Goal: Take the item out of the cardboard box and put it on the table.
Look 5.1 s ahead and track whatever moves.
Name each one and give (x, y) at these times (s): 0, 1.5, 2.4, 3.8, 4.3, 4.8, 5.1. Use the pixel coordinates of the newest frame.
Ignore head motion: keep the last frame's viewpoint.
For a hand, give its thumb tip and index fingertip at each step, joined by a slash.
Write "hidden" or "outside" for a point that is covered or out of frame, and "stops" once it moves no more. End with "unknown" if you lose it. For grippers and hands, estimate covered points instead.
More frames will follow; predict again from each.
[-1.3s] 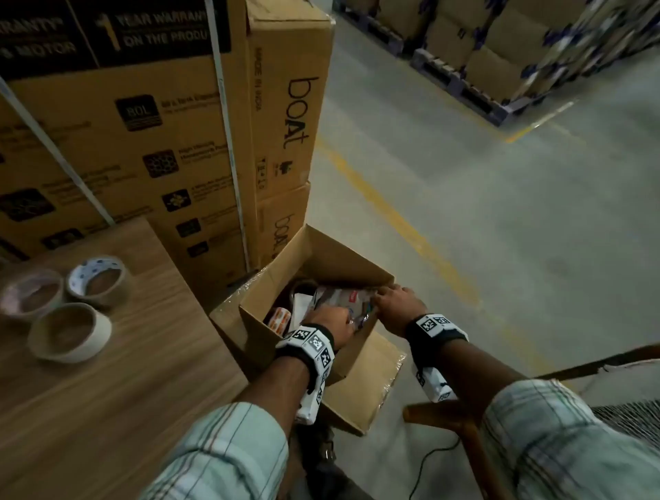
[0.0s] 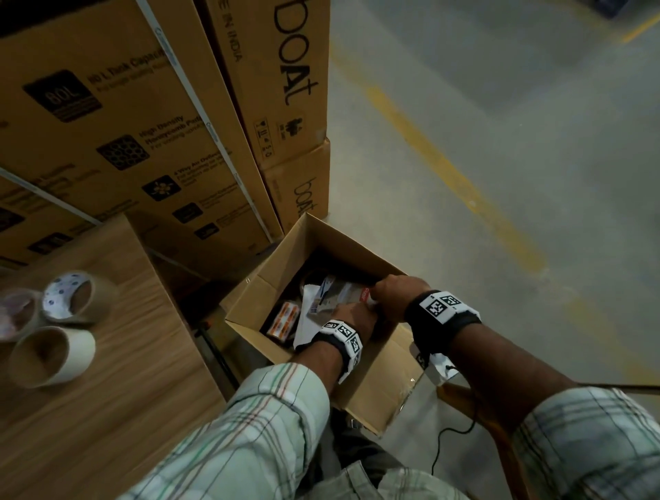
silver plastic pen packet: (340, 297) (114, 400) (242, 417) outside outside outside outside
left hand: (366, 320)/(363, 317) (6, 453)/(32, 431) (165, 473)/(178, 446) outside outside outside outside
right hand: (377, 308)/(375, 303) (76, 428)/(18, 388) (190, 459)/(192, 448) outside outside outside outside

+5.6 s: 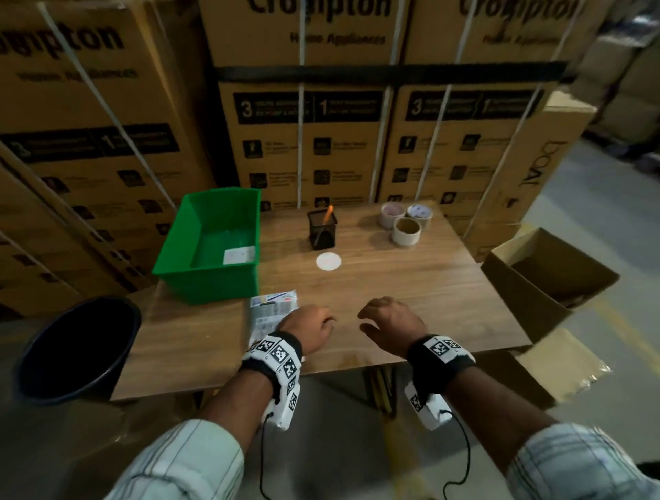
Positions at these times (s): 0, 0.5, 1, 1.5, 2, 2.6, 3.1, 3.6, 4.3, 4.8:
narrow colorful pen pack with yellow tag: hidden hidden hidden hidden hidden hidden hidden (565, 265) (528, 270) (426, 313)
left hand: (334, 321)/(334, 324) (542, 304)/(534, 313) (572, 270)/(566, 278) (573, 262)/(566, 268) (589, 288)/(573, 289) (583, 297)/(573, 299) (571, 282)/(561, 278) (568, 245)/(567, 241) (529, 239)/(528, 235) (416, 292)/(409, 283)
right hand: (361, 326)/(358, 317) (563, 321)/(557, 316) (593, 284)/(589, 286) (604, 267)/(598, 269) (594, 271)/(595, 276) (608, 274)/(599, 274) (606, 274)/(599, 276) (578, 249)/(570, 235) (539, 237)/(535, 236) (442, 286)/(443, 282)

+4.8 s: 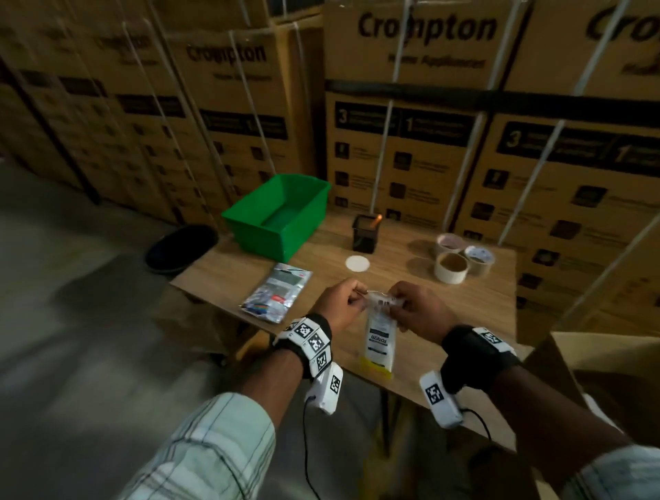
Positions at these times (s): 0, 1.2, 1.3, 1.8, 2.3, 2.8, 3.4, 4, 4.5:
narrow colorful pen pack with yellow tag: (381, 333) (316, 299) (316, 301) (314, 310) (303, 305) (300, 300) stops
left hand: (364, 302)/(366, 293) (279, 308)/(292, 300) (278, 310)/(291, 301) (272, 313)/(291, 300) (278, 304)/(289, 291) (349, 328)/(357, 332) (550, 395)/(550, 400) (634, 371)/(628, 377) (631, 380)/(619, 381)
right hand: (389, 307)/(390, 304) (293, 309)/(292, 310) (290, 314)/(289, 312) (291, 330)/(296, 311) (285, 315)/(295, 298) (370, 351)/(378, 345) (614, 451)/(615, 443) outside (645, 406)/(647, 411)

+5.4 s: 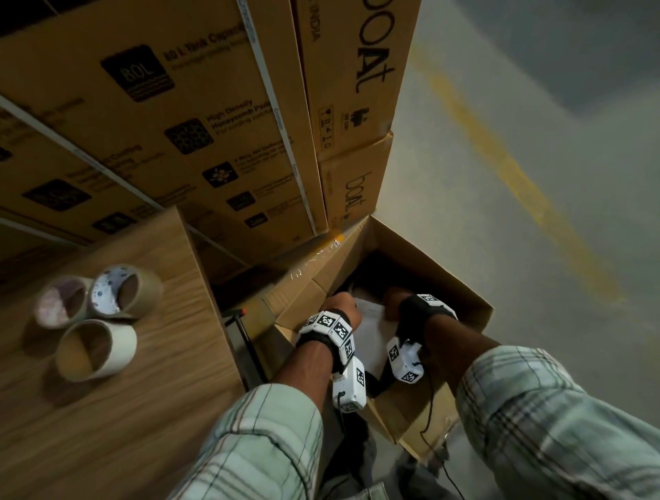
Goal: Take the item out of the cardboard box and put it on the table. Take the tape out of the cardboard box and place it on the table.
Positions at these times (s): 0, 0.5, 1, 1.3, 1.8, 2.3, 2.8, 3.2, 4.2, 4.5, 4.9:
stack of white paper: (372, 335) (394, 285) (385, 340) (317, 449) outside outside outside outside outside stops
left hand: (351, 308)/(346, 308) (374, 297)/(368, 280) (348, 358)/(346, 352) outside/(281, 465) outside outside outside outside outside (375, 471)/(372, 460) (371, 397)/(367, 403)
right hand: (386, 316)/(387, 297) (427, 261)/(412, 257) (433, 365)/(425, 327) (359, 496)/(348, 465) outside outside outside outside outside (423, 451)/(427, 453) (420, 389)/(422, 387)

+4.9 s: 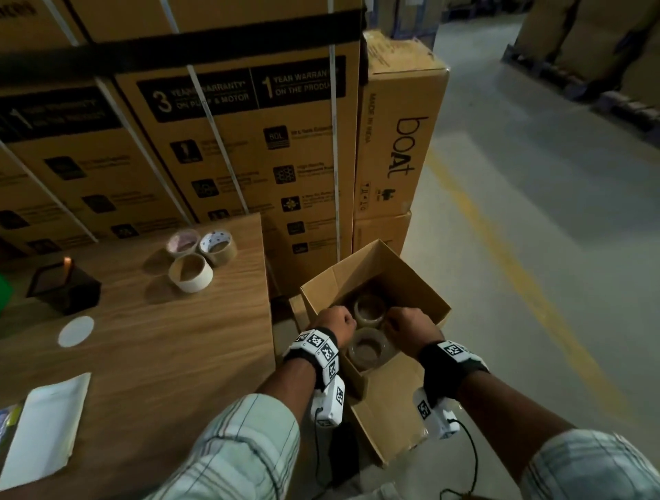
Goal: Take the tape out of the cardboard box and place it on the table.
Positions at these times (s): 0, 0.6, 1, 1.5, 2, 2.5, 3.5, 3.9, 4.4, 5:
orange and white label roll: (340, 317) (342, 311) (344, 308) (340, 311) (356, 306) (351, 298) (347, 302) (346, 281) (297, 320) (134, 425)
clear tape roll: (369, 310) (369, 310) (369, 310) (369, 310) (369, 310) (369, 310) (367, 295) (373, 285) (333, 306) (193, 403)
left hand: (353, 318)/(350, 326) (342, 288)/(340, 293) (339, 301)/(338, 303) (336, 301)/(335, 304) (355, 309)/(346, 301) (355, 303)/(340, 295) (352, 306)/(336, 299) (352, 288)/(335, 278) (314, 337)/(288, 325) (143, 449)/(115, 437)
right hand: (386, 323)/(388, 327) (362, 287)/(364, 291) (350, 302)/(349, 301) (339, 317)/(341, 315) (363, 296)/(362, 296) (373, 287)/(372, 286) (358, 305)/(366, 295) (364, 285)/(365, 276) (350, 307)/(342, 298) (200, 387)/(198, 394)

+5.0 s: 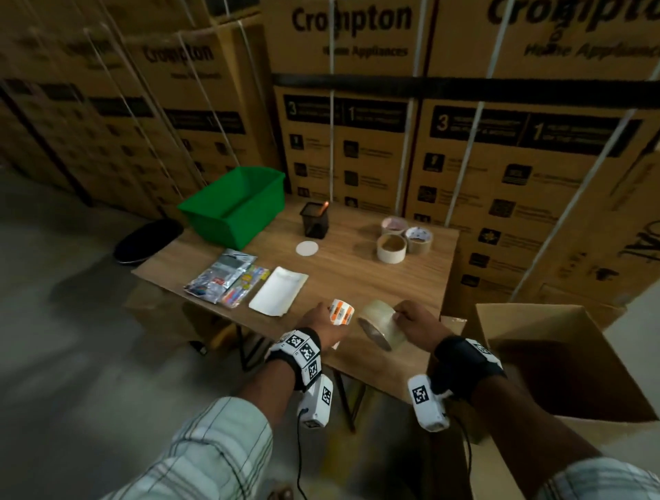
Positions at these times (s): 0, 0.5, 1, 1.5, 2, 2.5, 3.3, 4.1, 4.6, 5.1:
orange and white label roll: (341, 313) (307, 297) (321, 291) (322, 288) (319, 285) (315, 286) (315, 286) hidden hidden hidden
clear tape roll: (381, 325) (330, 295) (351, 292) (364, 294) stops
left hand: (349, 328)/(331, 312) (304, 311)/(301, 293) (317, 305)/(319, 283) (320, 296)/(315, 270) (316, 290)/(317, 265) (344, 300)/(349, 302) (533, 362)/(527, 364) (523, 338)/(511, 337) unknown
right hand: (395, 315)/(391, 319) (331, 293)/(335, 294) (341, 297)/(350, 291) (354, 299)/(360, 292) (346, 304)/(352, 291) (372, 309)/(379, 305) (577, 371)/(574, 373) (543, 358)/(539, 357) (517, 374)/(518, 382) (540, 360)/(535, 361)

